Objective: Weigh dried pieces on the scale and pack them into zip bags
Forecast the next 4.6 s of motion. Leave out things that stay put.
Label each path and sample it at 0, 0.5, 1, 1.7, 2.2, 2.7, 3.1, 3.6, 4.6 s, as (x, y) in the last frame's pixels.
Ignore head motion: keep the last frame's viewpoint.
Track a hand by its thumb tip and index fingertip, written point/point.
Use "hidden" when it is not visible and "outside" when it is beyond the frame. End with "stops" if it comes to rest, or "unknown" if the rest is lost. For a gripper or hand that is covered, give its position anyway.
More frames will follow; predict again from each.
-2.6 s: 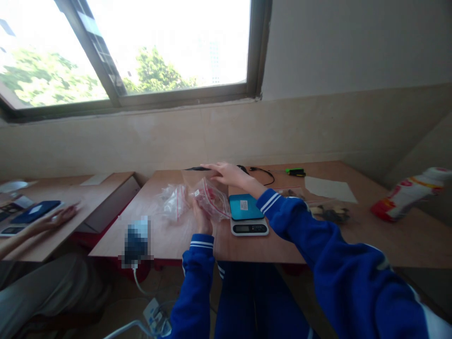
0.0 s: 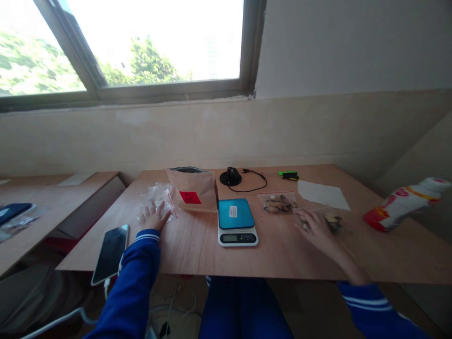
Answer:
empty clear zip bag: (162, 202) (159, 212) stops
zip bag for pale and dark pieces: (325, 221) (325, 221) (291, 236) (250, 286) (221, 284) (216, 290) (217, 291) (217, 291) (225, 287)
left hand: (169, 211)/(163, 204) (217, 245)/(223, 246) (247, 249)/(253, 248) (239, 256)/(240, 270) (247, 268)/(245, 278) (241, 269)/(244, 277) (244, 271)/(247, 278) (242, 269)/(243, 280) (245, 272)/(249, 274)
right hand: (299, 224)/(296, 214) (315, 227)/(311, 218) (303, 241)/(299, 239) (277, 272)/(261, 262) (248, 269)/(226, 251) unknown

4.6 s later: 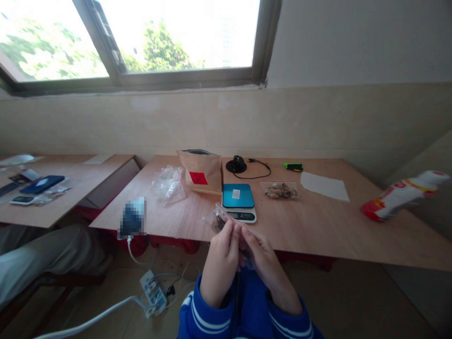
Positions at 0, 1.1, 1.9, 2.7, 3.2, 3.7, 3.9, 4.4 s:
zip bag for pale and dark pieces: (224, 226) (224, 227) (225, 221) (243, 193) (227, 193) (228, 194) (225, 195) (220, 195)
pale round dried piece: hidden hidden hidden (247, 201) (234, 210) (227, 210) (226, 209) (224, 208)
left hand: (240, 228)/(244, 233) (241, 228)/(244, 239) (240, 226)/(242, 237) (226, 209)/(222, 200) (219, 194)/(217, 187) (221, 187)/(220, 181) (216, 186)/(218, 186) (211, 189)/(213, 189)
right hand: (242, 229)/(228, 219) (243, 227)/(229, 221) (241, 225)/(231, 219) (264, 171)/(253, 173) (238, 190)/(237, 185) (223, 193)/(220, 183) (222, 190)/(219, 184) (224, 187)/(225, 180)

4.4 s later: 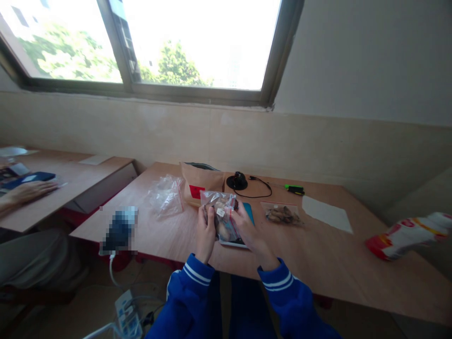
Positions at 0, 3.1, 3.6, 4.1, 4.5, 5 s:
zip bag for pale and dark pieces: (220, 216) (200, 213) (202, 213) (207, 221) (205, 223) (200, 222)
brown dried chunk: hidden hidden hidden hidden (211, 212) (222, 217)
pale round dried piece: (223, 231) (203, 225) (210, 231) (210, 237) (206, 235) (197, 231)
left hand: (211, 208)/(213, 207) (189, 211)/(200, 209) (188, 212)/(199, 204) (195, 212)/(201, 211) (196, 213)/(203, 210) (187, 217)/(193, 216)
right hand: (226, 208)/(227, 199) (200, 169)/(193, 161) (204, 210)/(201, 209) (198, 220)/(197, 217) (204, 218)/(203, 215) (217, 216)/(216, 208)

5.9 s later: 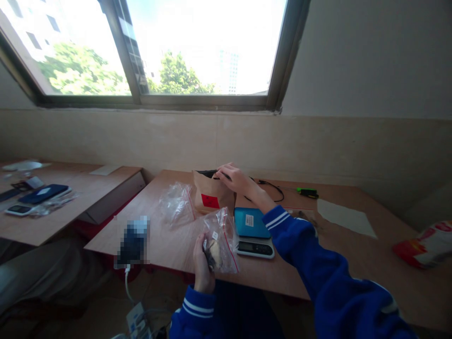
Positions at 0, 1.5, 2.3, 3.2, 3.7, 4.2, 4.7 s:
zip bag for pale and dark pieces: (219, 242) (226, 242) (213, 227) (168, 214) (169, 214) (181, 208) (195, 214)
pale round dried piece: (215, 252) (224, 249) (235, 243) (222, 193) (216, 169) hidden hidden
dark dried slice: hidden hidden (201, 236) (158, 232) (160, 233) (179, 228) (194, 237)
left hand: (205, 233)/(209, 235) (215, 239)/(210, 225) (196, 226)/(195, 227) (151, 226)/(149, 228) (152, 226)/(150, 229) (170, 226)/(170, 227) (192, 230)/(181, 225)
right hand: (216, 176)/(216, 179) (228, 236)/(222, 231) (233, 229)/(233, 230) (216, 157)/(214, 162) (211, 171)/(214, 169) (190, 227)/(197, 206) (218, 226)/(213, 233)

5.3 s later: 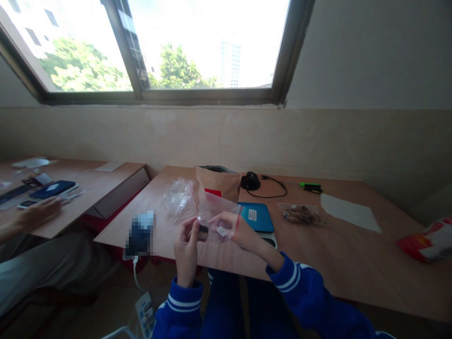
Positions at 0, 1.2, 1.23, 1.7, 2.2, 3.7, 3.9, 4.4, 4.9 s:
zip bag for pale and dark pieces: (218, 218) (170, 194) (169, 193) (179, 196) (182, 196) stops
zip bag of brown pieces: (301, 215) (301, 215) (301, 215) (301, 215) (301, 215) (255, 243) (252, 246) (250, 251) (251, 250)
dark dried slice: (203, 232) (229, 174) (228, 170) hidden hidden hidden hidden hidden hidden
left hand: (199, 223)/(197, 221) (159, 203)/(158, 203) (157, 201)/(155, 201) (187, 198)/(184, 191) (193, 206)/(190, 198) (262, 248)/(258, 253) (261, 248)/(258, 255) (260, 252)/(260, 261) (265, 254)/(263, 262)
right hand: (212, 229)/(209, 225) (233, 178)/(233, 178) (233, 173)/(233, 173) (224, 168)/(221, 170) (294, 222)/(297, 211) (266, 251)/(252, 242) (269, 250)/(250, 241) (268, 256)/(248, 243) (268, 255)/(250, 246)

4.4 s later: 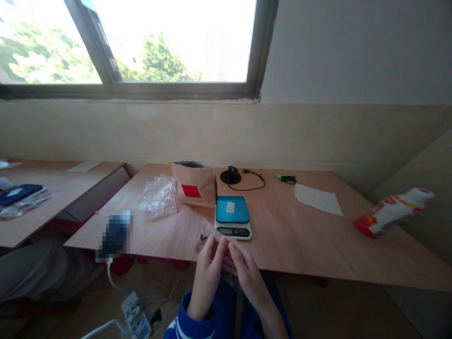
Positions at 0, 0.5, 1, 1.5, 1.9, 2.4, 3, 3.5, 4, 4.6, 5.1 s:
zip bag of brown pieces: (211, 240) (213, 239) (211, 239) (239, 232) (219, 222) (212, 220) (205, 220) (189, 220) (190, 227) (191, 233) (188, 235)
handful of brown dried pieces: hidden hidden hidden hidden hidden hidden hidden (205, 208) (201, 199) (194, 160) (189, 166)
left hand: (225, 241)/(227, 248) (229, 241)/(229, 250) (231, 244)/(232, 252) (225, 247)/(222, 266) (210, 226)/(215, 216) (201, 218)/(204, 210) (196, 214)/(201, 207) (178, 217)/(186, 209) unknown
right hand: (230, 243)/(216, 233) (230, 242)/(218, 236) (230, 242)/(219, 239) (259, 213)/(250, 212) (235, 199)/(225, 201) (222, 212)/(219, 206) (197, 220)/(201, 206) (195, 214)/(199, 205) (200, 200)/(204, 193) (191, 162)/(187, 158) (188, 167)/(182, 156)

